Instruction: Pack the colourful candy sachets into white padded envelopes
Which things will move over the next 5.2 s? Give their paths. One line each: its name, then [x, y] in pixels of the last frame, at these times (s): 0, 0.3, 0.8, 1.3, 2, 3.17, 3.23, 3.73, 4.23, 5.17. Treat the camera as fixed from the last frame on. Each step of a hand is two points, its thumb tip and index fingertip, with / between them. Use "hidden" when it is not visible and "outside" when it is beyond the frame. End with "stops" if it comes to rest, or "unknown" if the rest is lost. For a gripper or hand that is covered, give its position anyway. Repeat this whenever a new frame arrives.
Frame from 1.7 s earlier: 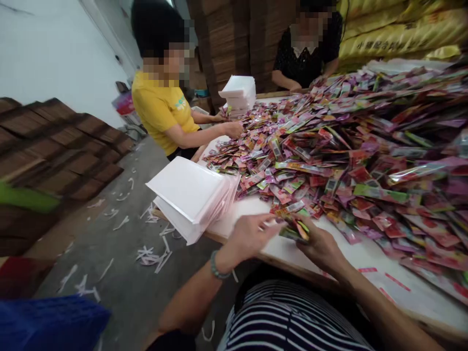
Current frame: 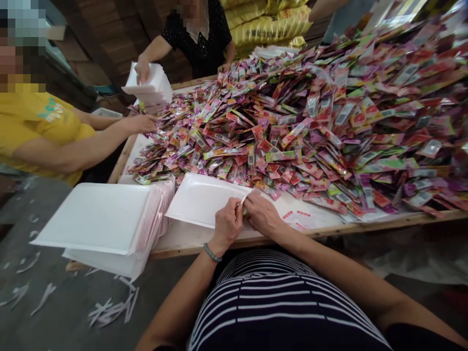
white padded envelope: [207, 202] [203, 212] [202, 208] [199, 206] [185, 206] [207, 240] [218, 239] [225, 236] stops
bunch of colourful candy sachets: [246, 208] [245, 212] [250, 219] [245, 218] [234, 197] hidden hidden hidden hidden hidden
left hand: [238, 207]/[242, 205] [237, 206]/[237, 206] [239, 211]/[241, 212] [233, 211]/[238, 210] [219, 185]/[216, 185] [188, 231]/[194, 226] [214, 239]/[221, 242] [229, 203]/[227, 214] [217, 192]/[206, 196] [250, 198]/[244, 195]
right hand: [246, 208]/[243, 208] [243, 219]/[238, 211] [249, 211]/[242, 209] [244, 210]/[236, 208] [243, 187]/[225, 180] [236, 207]/[230, 202] [240, 207]/[238, 205] [264, 195]/[261, 196] [237, 182]/[238, 180] [247, 181]/[252, 182]

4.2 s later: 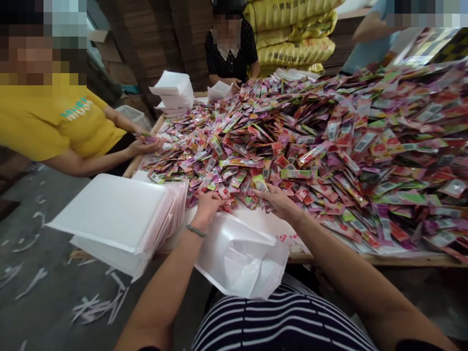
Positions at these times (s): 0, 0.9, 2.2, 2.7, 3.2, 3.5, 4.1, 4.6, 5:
bunch of colourful candy sachets: [260, 185] [265, 192] [283, 180] [263, 191] [249, 192] [256, 198] [283, 218] [318, 234] [278, 235]
left hand: [231, 199]/[220, 201] [266, 210]/[259, 207] [276, 178]/[264, 174] [266, 202]/[259, 201] [258, 204]/[254, 200] [263, 210]/[258, 206] [287, 226]/[280, 206] [293, 252]/[297, 224] [257, 257]/[258, 259]
right hand: [253, 192]/[254, 190] [267, 193]/[269, 194] [303, 194]/[305, 192] [285, 198]/[285, 201] [275, 206]/[281, 211] [283, 211]/[284, 214] [275, 206]/[278, 210] [310, 212]/[315, 220] [270, 247]/[269, 233]

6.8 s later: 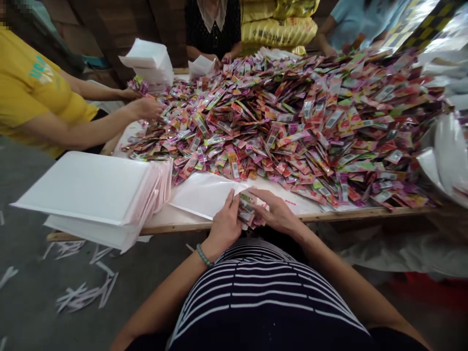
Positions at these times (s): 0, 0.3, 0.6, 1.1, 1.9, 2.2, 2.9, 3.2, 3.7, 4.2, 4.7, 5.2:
white padded envelope: [206, 197] [211, 197] [205, 188] [231, 149] [264, 152] [268, 161] [263, 156] [269, 197] [253, 208] [254, 230] [292, 221] [321, 214]
bunch of colourful candy sachets: [250, 210] [250, 211] [234, 179] [228, 155] [251, 163] [260, 173] hidden hidden hidden hidden hidden hidden
left hand: [235, 220]/[240, 193] [237, 224]/[246, 197] [229, 197]/[230, 164] [244, 181]/[204, 151] [247, 191]/[239, 174] [259, 202]/[252, 172] [255, 172]/[250, 177] [252, 177]/[251, 182] [242, 192]/[242, 189] [244, 191]/[242, 178] [278, 180]/[276, 165] [294, 179]/[289, 167]
right hand: [249, 210]/[242, 197] [256, 217]/[243, 208] [247, 183]/[235, 168] unknown

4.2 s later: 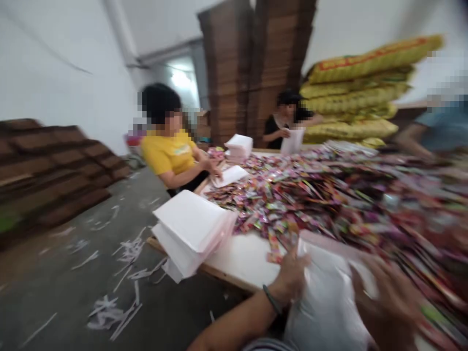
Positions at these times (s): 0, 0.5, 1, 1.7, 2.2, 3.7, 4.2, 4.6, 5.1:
white padded envelope: [333, 297] [364, 315] [398, 322] [393, 313] [336, 270] [334, 290] [390, 290] hidden hidden
white adhesive backing strip: hidden hidden [384, 253] [461, 268] hidden hidden hidden hidden hidden
left hand: [316, 259]/[313, 246] [362, 262]/[357, 245] [387, 270]/[379, 254] [382, 270]/[372, 259] [326, 232]/[318, 228] [318, 258]/[306, 262] unknown
right hand: [341, 269]/[333, 251] [354, 244]/[343, 236] [398, 258]/[384, 252] outside [366, 255]/[359, 254] [338, 281]/[330, 264] [396, 281]/[393, 278] unknown

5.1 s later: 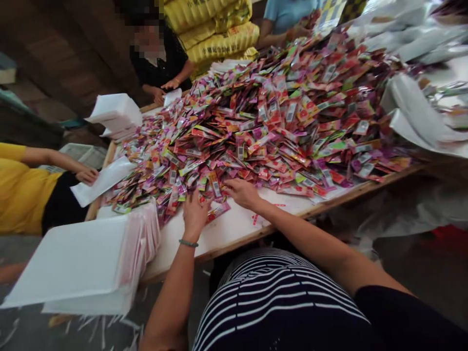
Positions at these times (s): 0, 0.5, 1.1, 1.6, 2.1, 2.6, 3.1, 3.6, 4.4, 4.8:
bunch of colourful candy sachets: [216, 209] [224, 232] [235, 238] [228, 232] [225, 234] [235, 234] [235, 235] [231, 236] [226, 231] [225, 231]
left hand: [210, 202]/[202, 193] [211, 230]/[219, 219] [226, 241]/[226, 242] [218, 235]/[216, 222] [219, 235]/[216, 221] [224, 239]/[227, 234] [225, 240]/[228, 235] [223, 240]/[227, 234] [212, 232]/[214, 217] [221, 234]/[217, 221]
right hand: [226, 192]/[225, 189] [231, 211]/[231, 206] [222, 210]/[216, 206] [221, 200]/[216, 199] [218, 228]/[217, 229] [236, 192]/[233, 191] [230, 200]/[234, 193] [238, 207]/[237, 204] [229, 212]/[226, 214] [215, 205]/[208, 204]

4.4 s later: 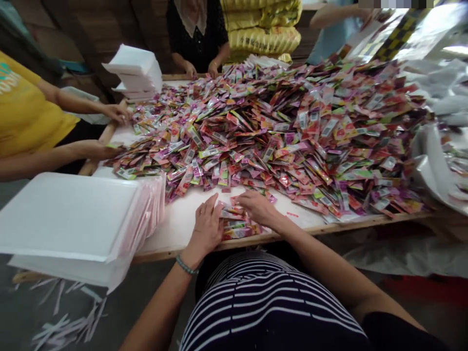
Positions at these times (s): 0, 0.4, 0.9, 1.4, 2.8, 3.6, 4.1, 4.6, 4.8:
bunch of colourful candy sachets: [235, 222] [238, 222] [235, 219] [238, 222] [263, 194] [253, 211] [247, 220] [249, 202] [256, 192]
white padded envelope: [64, 214] [64, 214] [64, 214] [64, 214] [202, 199] [199, 207] [197, 204] [195, 212] [194, 214]
left hand: [221, 219]/[226, 205] [232, 224]/[230, 210] [233, 235]/[225, 200] [237, 224]/[230, 191] [224, 216]/[225, 216] [238, 212]/[240, 216] [238, 217]/[241, 222] [235, 190]/[230, 196] [243, 174]/[225, 172]
right hand: [242, 204]/[237, 206] [230, 194]/[221, 190] [247, 205]/[238, 206] [237, 237]/[224, 213] [260, 201]/[260, 183] [248, 215]/[239, 208] [239, 219]/[237, 221] [266, 216]/[254, 202] [253, 202]/[237, 179]

